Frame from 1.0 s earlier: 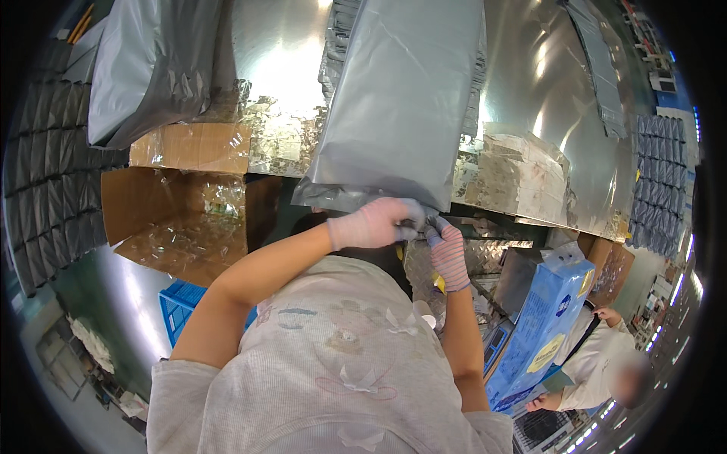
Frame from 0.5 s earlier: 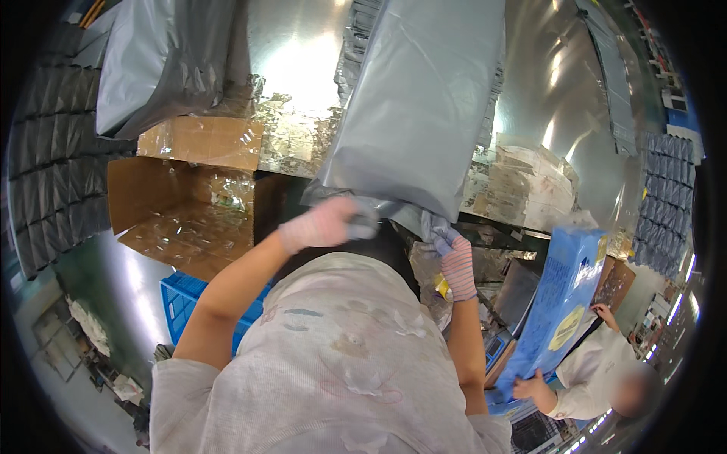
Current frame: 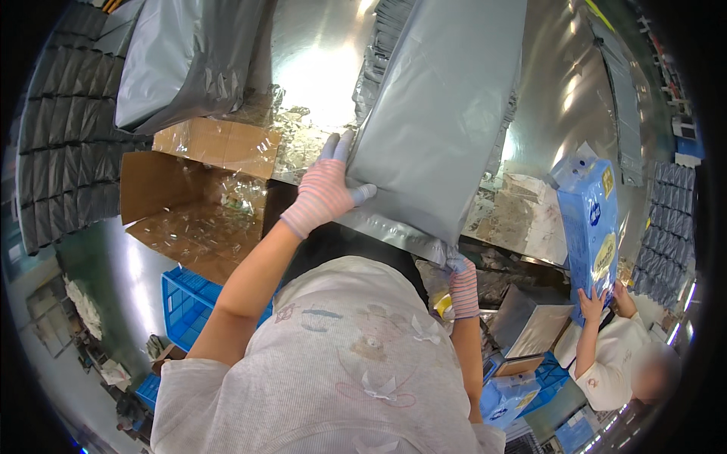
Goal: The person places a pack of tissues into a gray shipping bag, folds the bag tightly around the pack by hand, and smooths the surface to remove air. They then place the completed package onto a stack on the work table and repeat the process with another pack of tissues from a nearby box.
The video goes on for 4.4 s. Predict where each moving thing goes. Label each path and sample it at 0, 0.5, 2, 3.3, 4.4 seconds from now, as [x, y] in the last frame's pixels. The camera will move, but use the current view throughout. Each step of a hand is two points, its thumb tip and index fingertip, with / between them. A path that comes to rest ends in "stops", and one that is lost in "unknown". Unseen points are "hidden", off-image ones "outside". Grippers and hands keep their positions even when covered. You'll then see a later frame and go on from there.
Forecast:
filled gray shipping bag: [441, 113] [451, 88] outside outside outside
blue Manhua tissue pack: [508, 398] [508, 398] [508, 398] [548, 341] [458, 91]
left hand: [366, 190]/[343, 133] [349, 143]/[352, 141] [107, 88]/[119, 74] [494, 264]/[489, 267] [419, 100]/[396, 88]
right hand: [453, 259]/[447, 255] [480, 206]/[475, 210] [179, 37]/outside [560, 281]/[557, 282] [490, 129]/[495, 138]

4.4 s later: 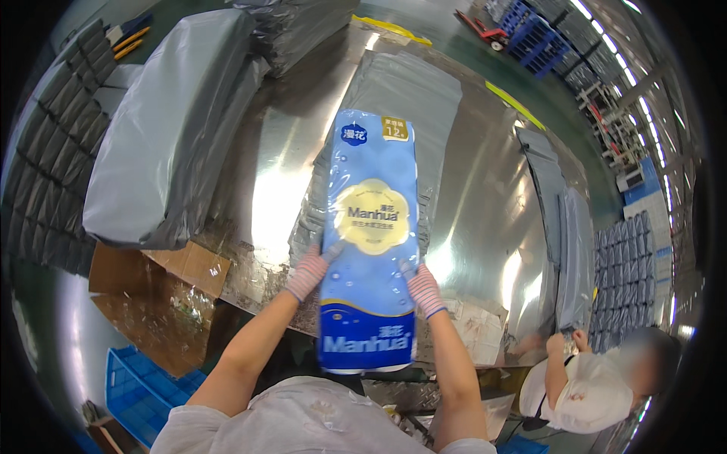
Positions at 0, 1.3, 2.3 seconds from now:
blue Manhua tissue pack: [370, 236] [346, 242] [346, 242]
gray plastic shipping bag: [403, 104] [402, 109] [382, 170]
left hand: [338, 245]/[324, 232] [343, 123]/[345, 116] [267, 278]/[263, 272]
right hand: [402, 263]/[410, 269] [430, 159]/[431, 157] [374, 310]/[376, 307]

